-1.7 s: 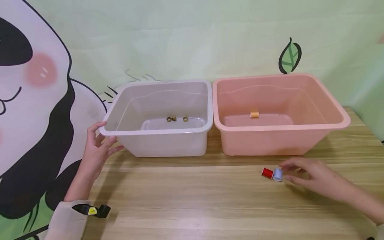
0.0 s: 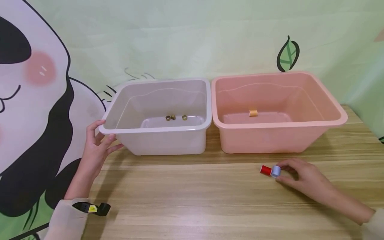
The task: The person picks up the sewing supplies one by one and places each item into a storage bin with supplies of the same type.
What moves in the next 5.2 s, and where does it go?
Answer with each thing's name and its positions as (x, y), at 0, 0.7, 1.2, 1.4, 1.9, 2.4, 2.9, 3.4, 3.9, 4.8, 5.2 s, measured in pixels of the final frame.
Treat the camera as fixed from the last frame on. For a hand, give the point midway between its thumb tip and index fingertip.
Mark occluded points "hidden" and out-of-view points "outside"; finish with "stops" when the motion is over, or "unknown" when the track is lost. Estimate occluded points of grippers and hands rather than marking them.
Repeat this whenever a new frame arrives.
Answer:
light blue thread spool: (276, 171) (279, 171) (279, 168) (279, 166) (279, 163) (278, 160) (275, 158) (271, 158) (271, 155) (271, 148) (270, 142)
right hand: (267, 169) (269, 168) (271, 166) (271, 164) (271, 162) (271, 160) (268, 157) (265, 157) (265, 155) (265, 148) (264, 144)

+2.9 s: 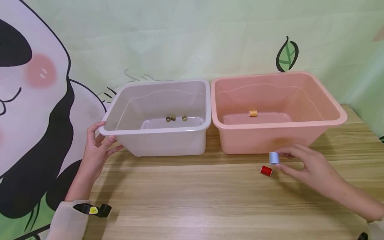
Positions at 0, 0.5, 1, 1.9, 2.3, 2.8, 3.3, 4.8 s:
light blue thread spool: (274, 158) (271, 158) (270, 155) (270, 148) (269, 142) (266, 134) (266, 130) (266, 121)
right hand: (268, 158) (265, 157) (264, 155) (265, 149) (263, 144) (260, 136) (259, 133) (260, 126)

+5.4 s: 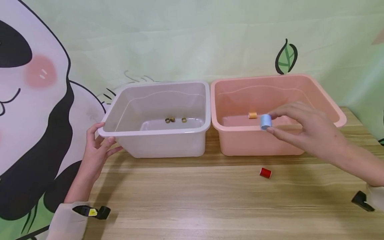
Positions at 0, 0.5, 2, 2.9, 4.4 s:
light blue thread spool: (266, 121) (267, 120) (274, 106) (276, 95) (271, 82)
right hand: (260, 127) (261, 125) (267, 112) (269, 100) (265, 88)

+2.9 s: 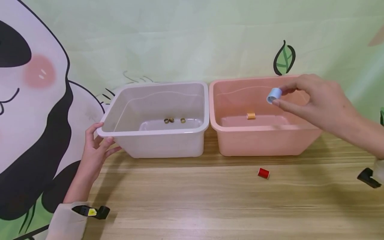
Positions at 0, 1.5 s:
light blue thread spool: (274, 96) (269, 83)
right hand: (267, 101) (263, 89)

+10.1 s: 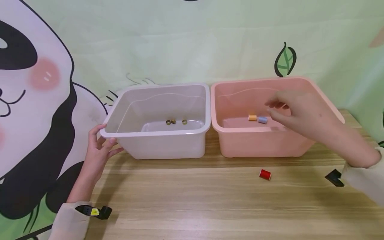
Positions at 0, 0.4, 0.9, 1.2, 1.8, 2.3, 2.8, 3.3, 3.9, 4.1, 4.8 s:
right hand: (259, 110) (260, 114) (263, 122) (266, 129) (267, 146) (268, 153) (265, 163) (262, 168) (253, 168) stops

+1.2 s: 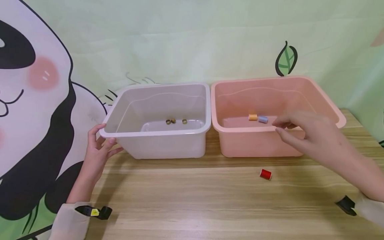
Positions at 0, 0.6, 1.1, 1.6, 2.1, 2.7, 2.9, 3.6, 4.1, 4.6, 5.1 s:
red thread spool: (266, 174) (266, 174) (266, 174) (266, 174) (266, 174) (262, 174) (261, 174) stops
right hand: (267, 129) (268, 146) (269, 153) (266, 163) (262, 168) (254, 168) stops

